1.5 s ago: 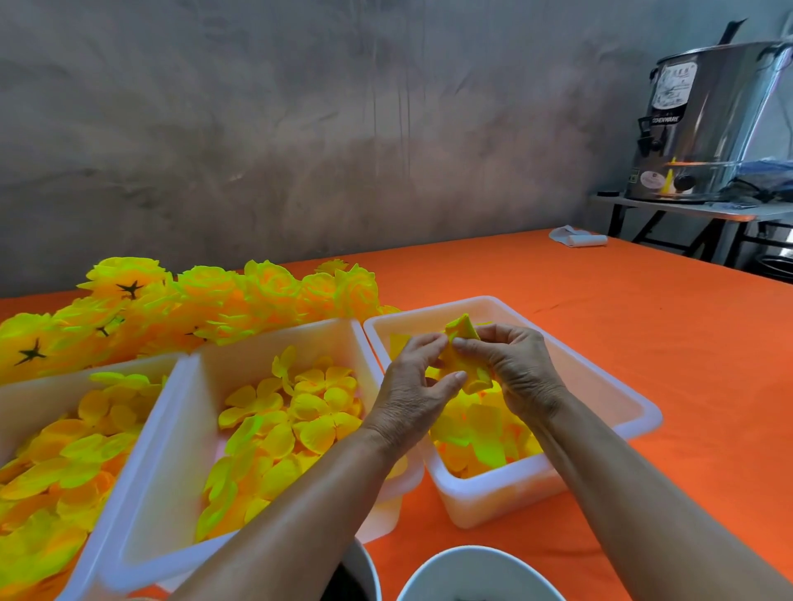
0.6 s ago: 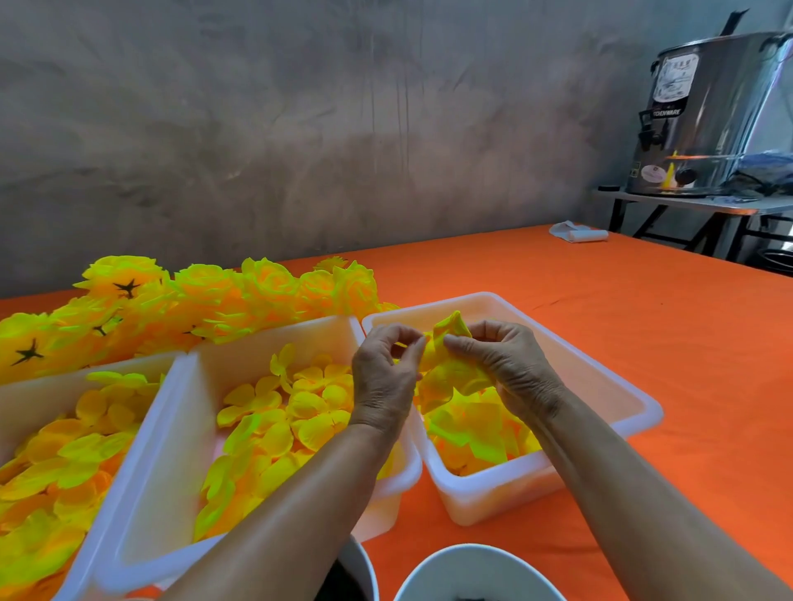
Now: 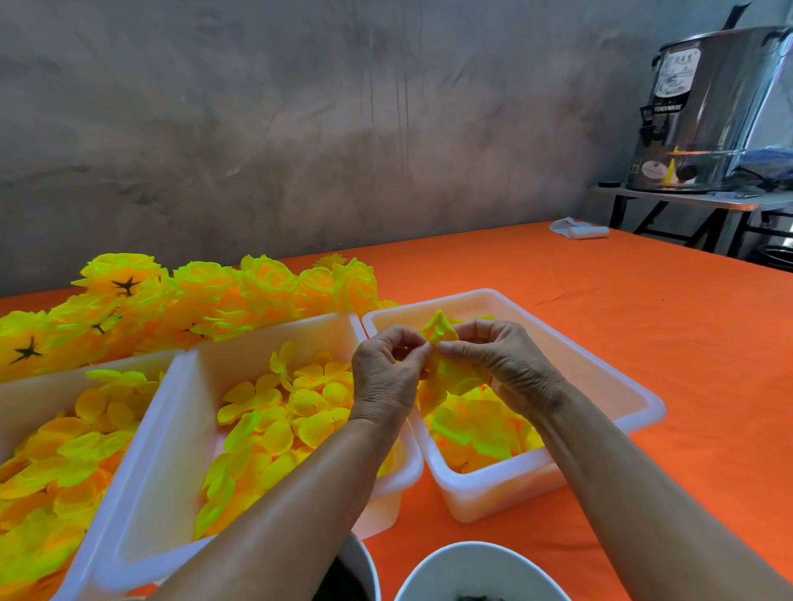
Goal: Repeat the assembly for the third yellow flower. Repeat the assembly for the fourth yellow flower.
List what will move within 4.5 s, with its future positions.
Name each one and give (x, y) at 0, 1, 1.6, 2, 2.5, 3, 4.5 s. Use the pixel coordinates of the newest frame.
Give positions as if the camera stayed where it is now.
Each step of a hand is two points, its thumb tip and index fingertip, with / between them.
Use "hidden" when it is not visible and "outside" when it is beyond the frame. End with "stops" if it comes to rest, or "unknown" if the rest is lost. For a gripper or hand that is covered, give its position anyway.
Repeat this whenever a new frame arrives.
stack of yellow fabric petals: (444, 357) (486, 326) (531, 338) hidden hidden hidden hidden
large yellow fabric petal layer: hidden (430, 335) (385, 334) (392, 335) (424, 335) (440, 336) hidden
left hand: (431, 344)/(431, 350) (413, 338)/(415, 338) (375, 332)/(375, 334) (430, 331)/(406, 323) (437, 353)/(425, 317) (433, 330)/(430, 340) outside
right hand: (439, 349)/(439, 342) (494, 319)/(497, 314) (545, 335)/(551, 340) (508, 344)/(517, 327) (436, 348)/(429, 330) (443, 334)/(463, 349) (225, 491)/(223, 512)

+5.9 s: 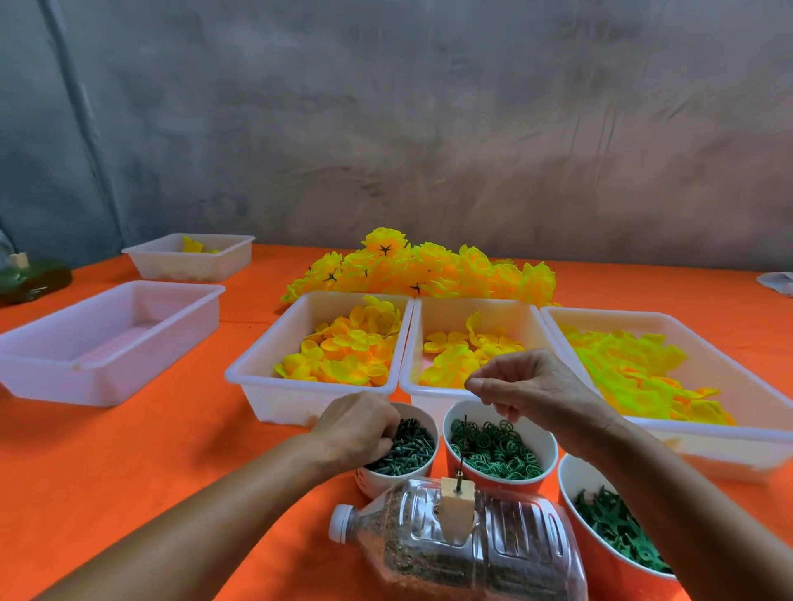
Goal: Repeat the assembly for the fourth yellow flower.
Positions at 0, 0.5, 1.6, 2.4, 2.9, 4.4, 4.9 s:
small dark green plastic flower core: hidden hidden (485, 402) (469, 420) (459, 421) (459, 427) (454, 480)
left hand: (390, 430)/(394, 427) (400, 393)/(400, 394) (463, 429)/(462, 395) (479, 422)/(474, 421) (479, 426)/(464, 427) (477, 434)/(463, 442) (443, 448)/(445, 443)
right hand: (466, 386)/(467, 393) (450, 391)/(454, 398) (487, 405)/(482, 402) (483, 410)/(475, 396) (470, 420)/(462, 403) (453, 440)/(456, 429) (447, 475)/(447, 464)

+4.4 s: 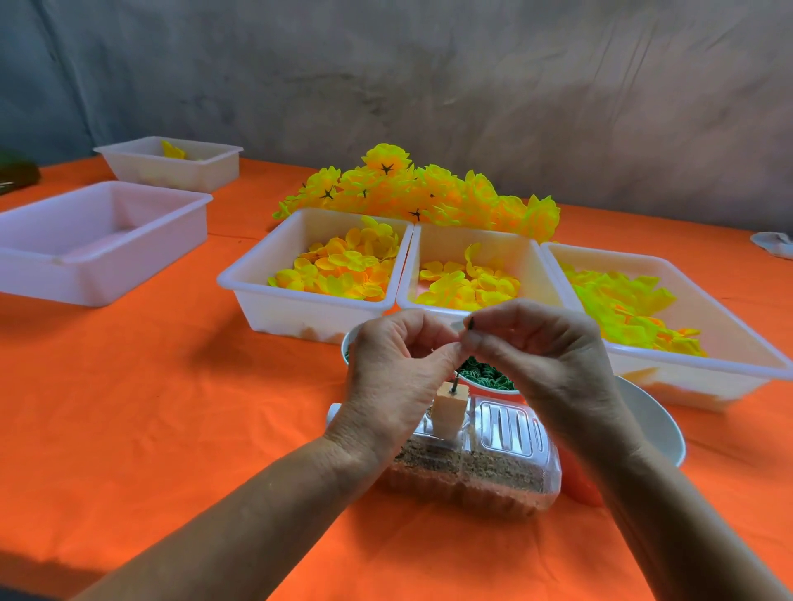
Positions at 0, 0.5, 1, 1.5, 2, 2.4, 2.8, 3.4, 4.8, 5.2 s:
small dark green plastic flower core: (468, 325) (457, 375) (456, 383) (454, 378) (457, 373) stops
small yellow four-lobed petal: hidden hidden hidden hidden (344, 241) (404, 231) (460, 223) (502, 262) (468, 316) (469, 322)
left hand: (480, 339)/(466, 346) (444, 353)/(448, 345) (409, 330)/(412, 322) (296, 256)/(317, 241) (345, 234)/(334, 232) (394, 217)/(400, 219) (435, 223)/(449, 221) (497, 233)/(498, 234) (469, 318)/(464, 320) (473, 326)/(469, 327)
right hand: (456, 343)/(463, 330) (447, 375)/(449, 365) (447, 379)/(450, 378) (453, 381)/(451, 380) (455, 383)/(452, 380) (447, 380)/(450, 381) (469, 380)/(455, 355) (516, 260)/(491, 253) (460, 317)/(449, 317) (472, 326)/(450, 325)

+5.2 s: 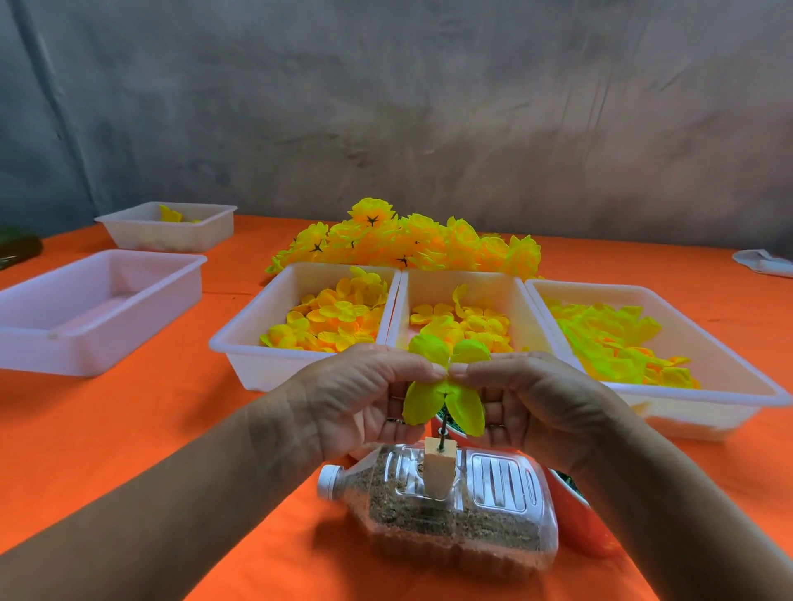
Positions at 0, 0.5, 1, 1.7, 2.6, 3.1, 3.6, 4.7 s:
small yellow four-lobed petal: (446, 380) (446, 382) (446, 385) (446, 386) (446, 387) (445, 410) (445, 425) (448, 448)
left hand: (450, 384)/(447, 385) (451, 391)/(454, 380) (449, 392)/(448, 391) (441, 382)/(442, 387) (441, 380)/(438, 383) (439, 401)/(438, 402) (441, 421)/(442, 425) (453, 435)/(451, 417)
right hand: (448, 386)/(430, 383) (452, 391)/(427, 386) (453, 393)/(434, 390) (440, 383)/(435, 390) (440, 378)/(440, 380) (439, 404)/(437, 396) (437, 421)/(433, 412) (447, 428)/(450, 407)

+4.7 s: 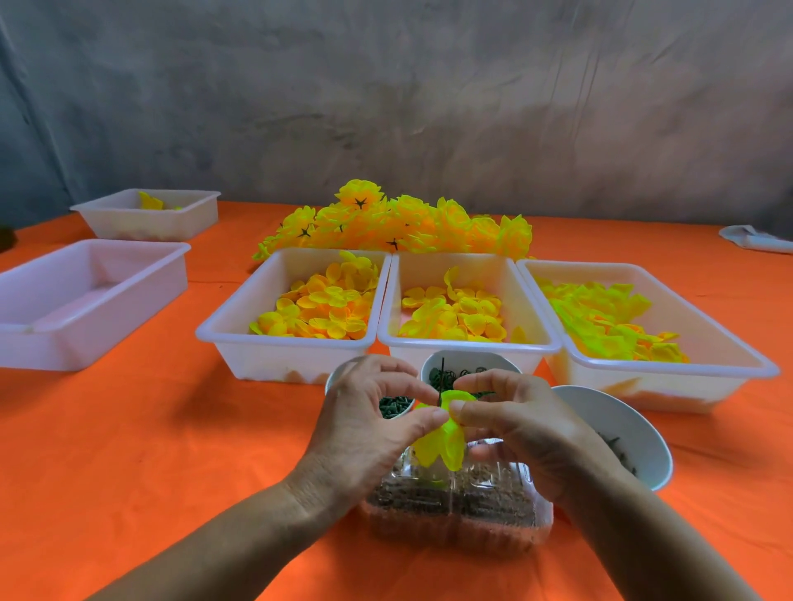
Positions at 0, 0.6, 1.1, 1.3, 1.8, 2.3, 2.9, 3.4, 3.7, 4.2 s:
green plastic ring spacer: hidden hidden hidden (462, 375) (471, 348) (444, 345) (438, 361) (438, 368) (438, 373) (440, 393)
left hand: (448, 416)/(446, 398) (445, 414)/(440, 416) (446, 411)/(437, 415) (443, 412)/(436, 413) (443, 410)/(436, 414) (447, 408)/(438, 411) (446, 409)/(440, 414) (445, 406)/(440, 411) (446, 406)/(441, 409) (457, 398)/(442, 408)
right hand: (442, 409)/(444, 389) (473, 386)/(466, 381) (467, 373)/(460, 363) (476, 365)/(466, 368) (479, 346)/(464, 340) (447, 361)/(447, 336) (433, 381)/(439, 341) (431, 379)/(446, 330) (423, 382)/(446, 336) (429, 395)/(442, 359)

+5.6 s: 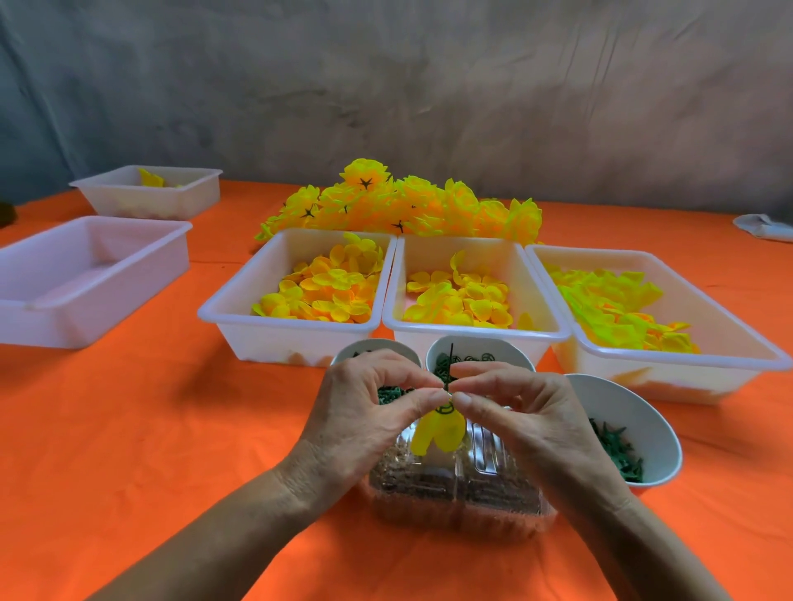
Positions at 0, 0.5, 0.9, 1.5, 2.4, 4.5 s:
medium yellow four-lobed petal: hidden hidden hidden (443, 298) (471, 264) (447, 356)
left hand: (454, 392)/(449, 387) (459, 398)/(443, 405) (451, 398)/(454, 399) (453, 396)/(450, 402) (448, 399)/(451, 401) (444, 351)/(444, 341)
right hand: (454, 401)/(444, 389) (451, 404)/(441, 401) (431, 299)/(427, 287) (464, 301)/(466, 290) (479, 280)/(481, 268) (449, 355)/(445, 344)

